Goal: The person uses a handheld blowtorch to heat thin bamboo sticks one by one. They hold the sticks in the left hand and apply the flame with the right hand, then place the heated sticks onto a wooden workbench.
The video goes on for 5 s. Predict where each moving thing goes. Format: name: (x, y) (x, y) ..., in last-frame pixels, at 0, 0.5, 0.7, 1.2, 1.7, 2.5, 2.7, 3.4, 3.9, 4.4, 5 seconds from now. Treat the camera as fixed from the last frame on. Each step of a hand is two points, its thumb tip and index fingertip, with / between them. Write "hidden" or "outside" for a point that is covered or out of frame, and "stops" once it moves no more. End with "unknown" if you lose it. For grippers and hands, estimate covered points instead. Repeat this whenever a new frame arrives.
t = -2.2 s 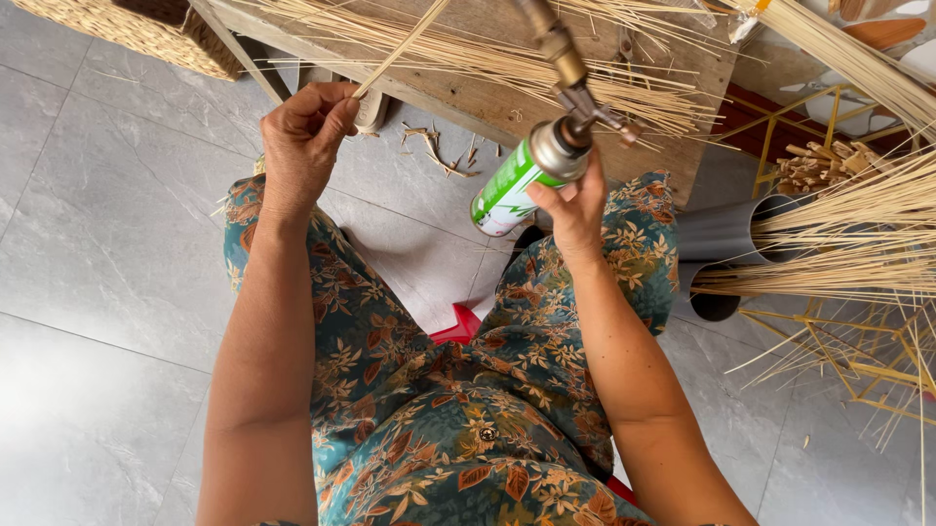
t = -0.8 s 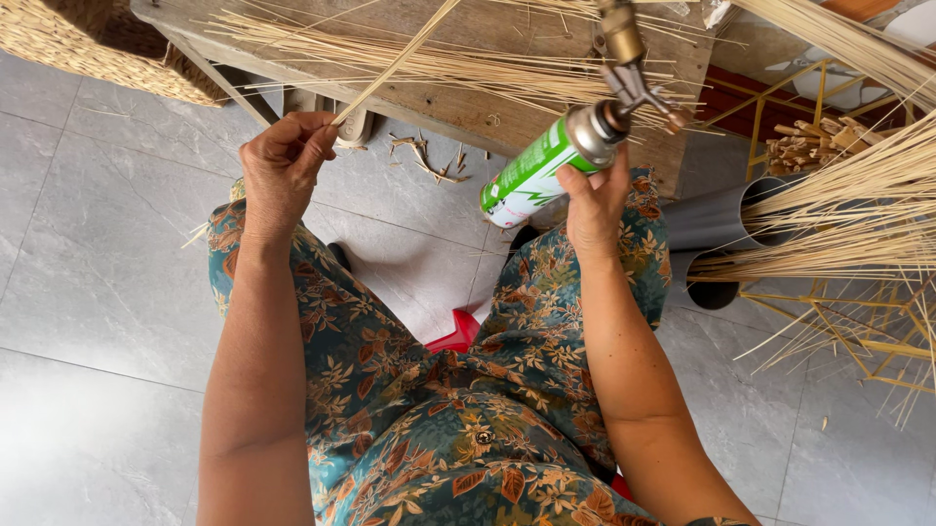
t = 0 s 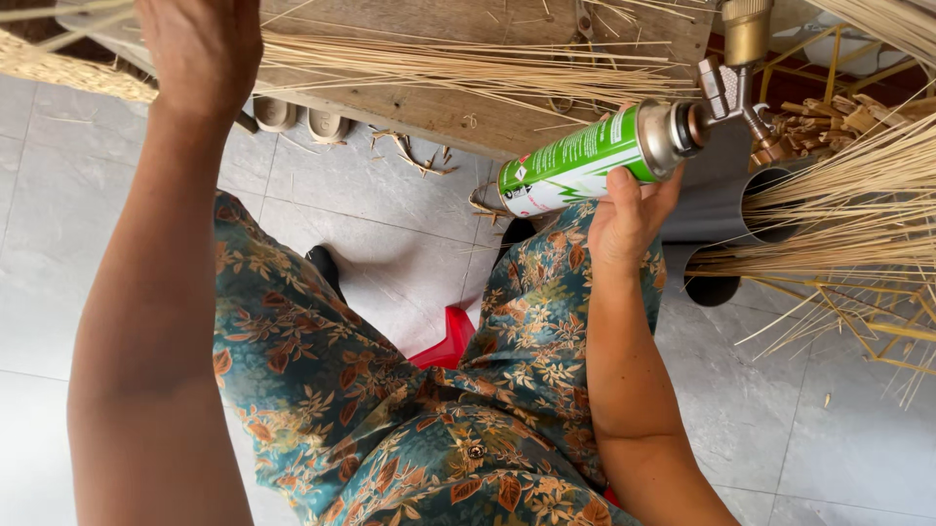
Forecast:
blowtorch with green and white gas canister: (643, 143) (630, 138) (631, 137) (623, 134) (603, 138) (596, 138) (598, 139) (595, 183) (553, 222) (491, 250) (510, 244)
small bunch of thin bamboo sticks: hidden hidden hidden hidden (414, 39) (414, 1) (410, 14) (389, 114) (319, 110) (300, 111) (316, 143)
right hand: (615, 177)/(659, 119) (606, 172)/(653, 108) (606, 169)/(655, 106) (598, 169)/(640, 109) (584, 172)/(622, 117) (581, 171)/(618, 116) (582, 171)/(617, 117) (575, 211)/(619, 158) (541, 265)/(572, 179) (490, 296)/(497, 216) (506, 290)/(511, 210)

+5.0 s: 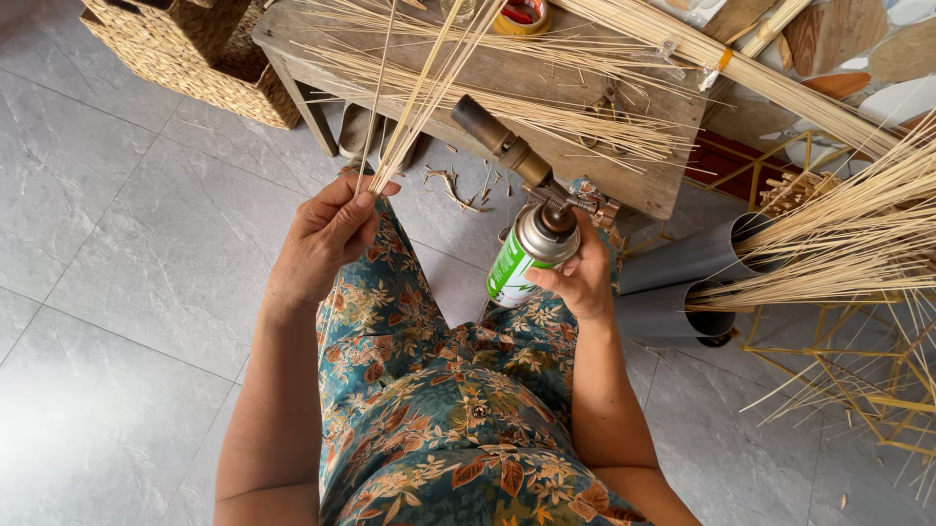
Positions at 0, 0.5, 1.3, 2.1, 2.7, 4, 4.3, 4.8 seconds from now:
blowtorch with green and white gas canister: (541, 237) (564, 229) (608, 217) (636, 212) (641, 211) (589, 224) (626, 208) (563, 234)
small bunch of thin bamboo sticks: (412, 117) (427, 123) (450, 146) (451, 155) (454, 162) (455, 177) (438, 155) (420, 152)
left hand: (368, 190)/(396, 190) (372, 207)/(398, 205) (372, 232)/(393, 231) (369, 240)/(393, 238) (372, 245)/(395, 243) (379, 240)/(400, 241) (366, 228)/(388, 226) (357, 218)/(379, 216)
right hand: (532, 273)/(546, 210) (554, 262)/(574, 201) (594, 246)/(621, 196) (617, 237)/(647, 196) (620, 238)/(652, 195) (576, 255)/(597, 200) (609, 242)/(636, 191) (558, 270)/(566, 211)

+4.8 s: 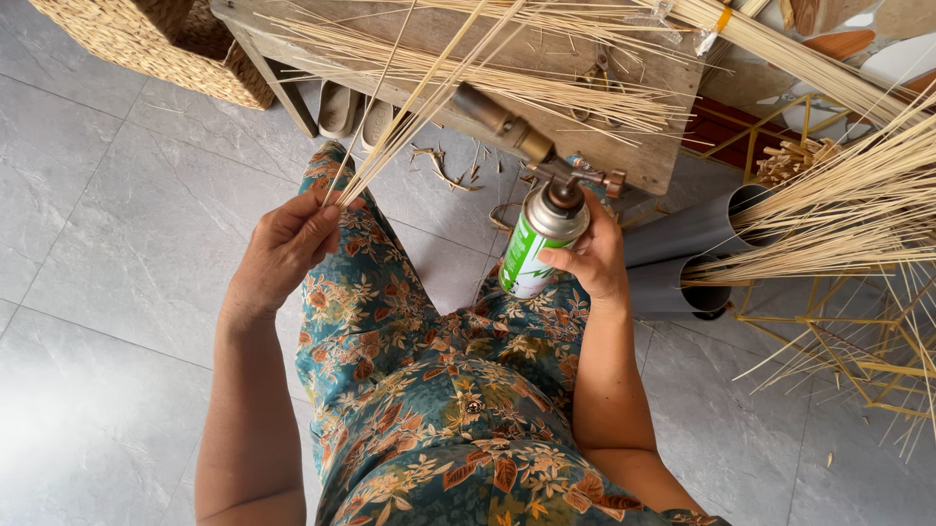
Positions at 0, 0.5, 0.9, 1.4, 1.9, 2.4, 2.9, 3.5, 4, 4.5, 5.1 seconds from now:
blowtorch with green and white gas canister: (551, 216) (604, 192) (548, 221) (541, 220) (543, 217) (597, 200) (538, 215) (518, 220) (542, 230) (538, 226) (570, 209)
small bunch of thin bamboo sticks: (398, 134) (399, 140) (385, 122) (412, 124) (430, 128) (92, 43) (248, 92) (273, 93) (396, 137) (437, 192) (397, 128)
left hand: (335, 208)/(359, 205) (336, 210)/(360, 208) (341, 186)/(367, 184) (374, 172)/(402, 177) (384, 175)/(404, 179) (181, 102)/(201, 70) (437, 181)/(455, 171) (440, 190)/(461, 181) (476, 212)/(479, 195) (445, 200)/(439, 171) (363, 187)/(366, 176)
right hand: (547, 254)/(554, 192) (590, 223)/(613, 174) (542, 257)/(553, 192) (534, 257)/(544, 192) (536, 256)/(546, 192) (589, 231)/(593, 173) (532, 252)/(536, 182) (513, 253)/(514, 194) (533, 262)/(545, 205) (530, 260)/(543, 195) (555, 239)/(577, 171)

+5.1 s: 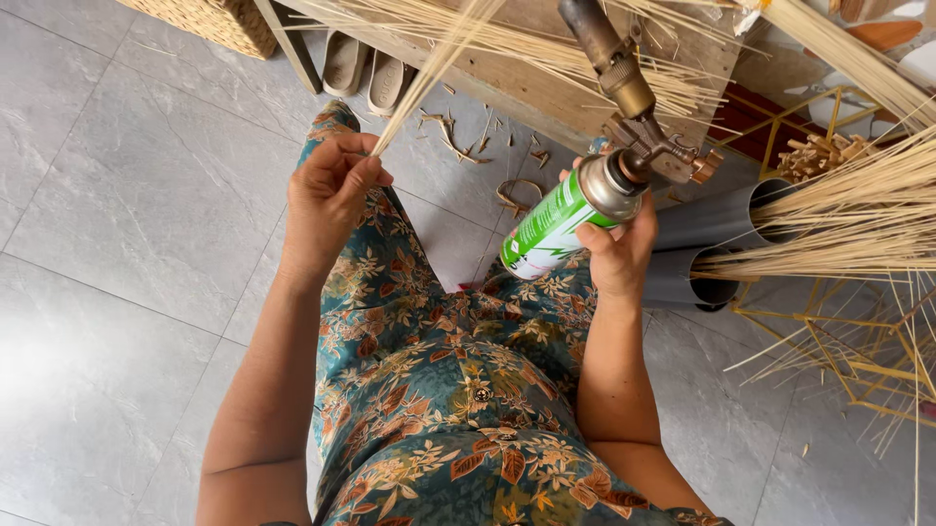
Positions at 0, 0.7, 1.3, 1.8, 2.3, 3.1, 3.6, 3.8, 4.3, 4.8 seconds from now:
blowtorch with green and white gas canister: (597, 193) (564, 203) (587, 204) (634, 190) (657, 188) (645, 192) (649, 192) (622, 200) (657, 186) (651, 187)
small bunch of thin bamboo sticks: (415, 94) (410, 88) (425, 97) (458, 98) (461, 92) (453, 94) (449, 97) (442, 94) (433, 91) (427, 84)
left hand: (376, 157)/(380, 145) (367, 156)/(370, 149) (367, 165)/(366, 157) (366, 176)/(365, 165) (363, 170)/(360, 160) (357, 173)/(355, 162) (355, 174)/(354, 163) (353, 170)/(351, 160) (350, 167)/(346, 156) (347, 164)/(344, 151)
right hand: (579, 224)/(606, 152) (552, 243)/(565, 175) (574, 240)/(596, 179) (616, 225)/(647, 168) (634, 217)/(669, 165) (629, 224)/(661, 168) (627, 222)/(661, 167) (609, 234)/(636, 172) (636, 218)/(665, 167) (630, 219)/(659, 166)

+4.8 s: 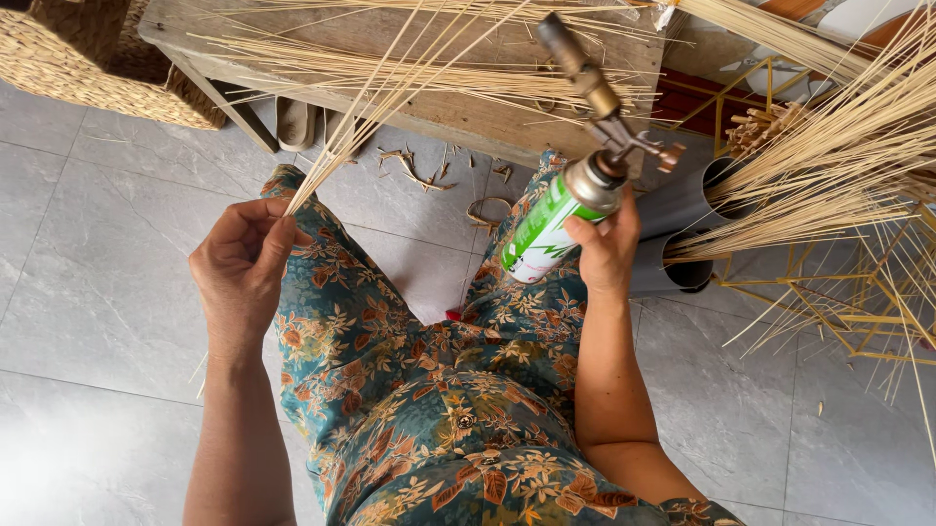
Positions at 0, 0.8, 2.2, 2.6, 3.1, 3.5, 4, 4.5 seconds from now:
blowtorch with green and white gas canister: (585, 190) (511, 240) (507, 232) (591, 177) (627, 168) (621, 164) (623, 161) (614, 160)
small bunch of thin bamboo sticks: (354, 133) (326, 144) (335, 141) (333, 125) outside hidden hidden hidden
left hand: (290, 220)/(286, 209) (294, 200)/(292, 193) (301, 194)/(302, 192) (292, 176)/(296, 168) outside unknown
right hand: (570, 224)/(590, 169) (510, 280)/(512, 212) (501, 268)/(512, 202) (574, 205)/(603, 150) (608, 191)/(646, 141) (604, 182)/(642, 135) (605, 183)/(643, 134) (598, 183)/(634, 133)

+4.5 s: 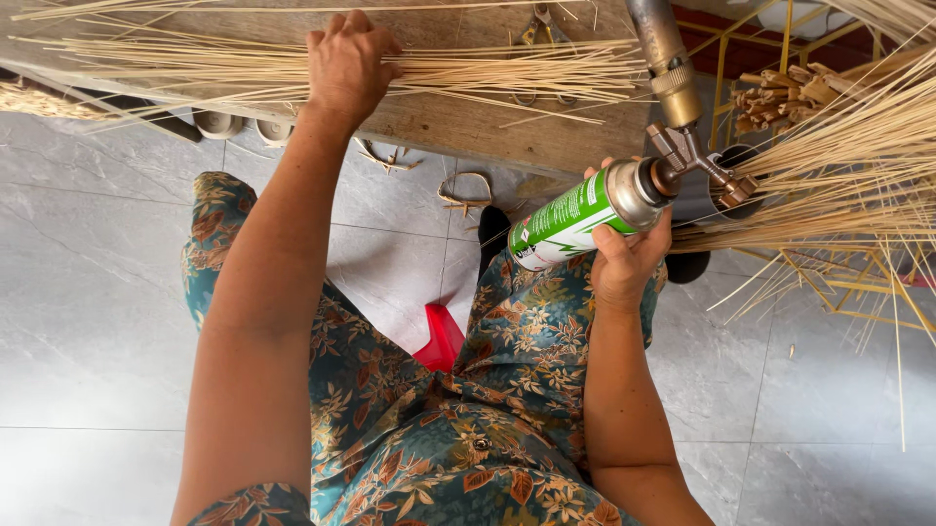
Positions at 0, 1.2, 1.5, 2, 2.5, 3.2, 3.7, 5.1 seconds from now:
blowtorch with green and white gas canister: (617, 196) (617, 195) (616, 195) (616, 192) (612, 192) (611, 188) (610, 189) (552, 206)
small bunch of thin bamboo sticks: hidden (400, 50) (397, 47) (398, 36) (396, 48) (392, 16) (210, 72) (314, 112)
left hand: (399, 66)/(392, 53) (390, 35)/(384, 46) (386, 30)/(384, 40) (395, 30)/(390, 33) (385, 46)/(378, 50) (385, 19)/(368, 23) outside/(314, 2) (275, 138)/(284, 139)
right hand: (602, 225)/(639, 161) (596, 225)/(639, 161) (596, 224)/(638, 162) (595, 223)/(634, 159) (593, 221)/(634, 160) (594, 221)/(637, 156) (593, 222)/(632, 161) (537, 240)/(567, 172)

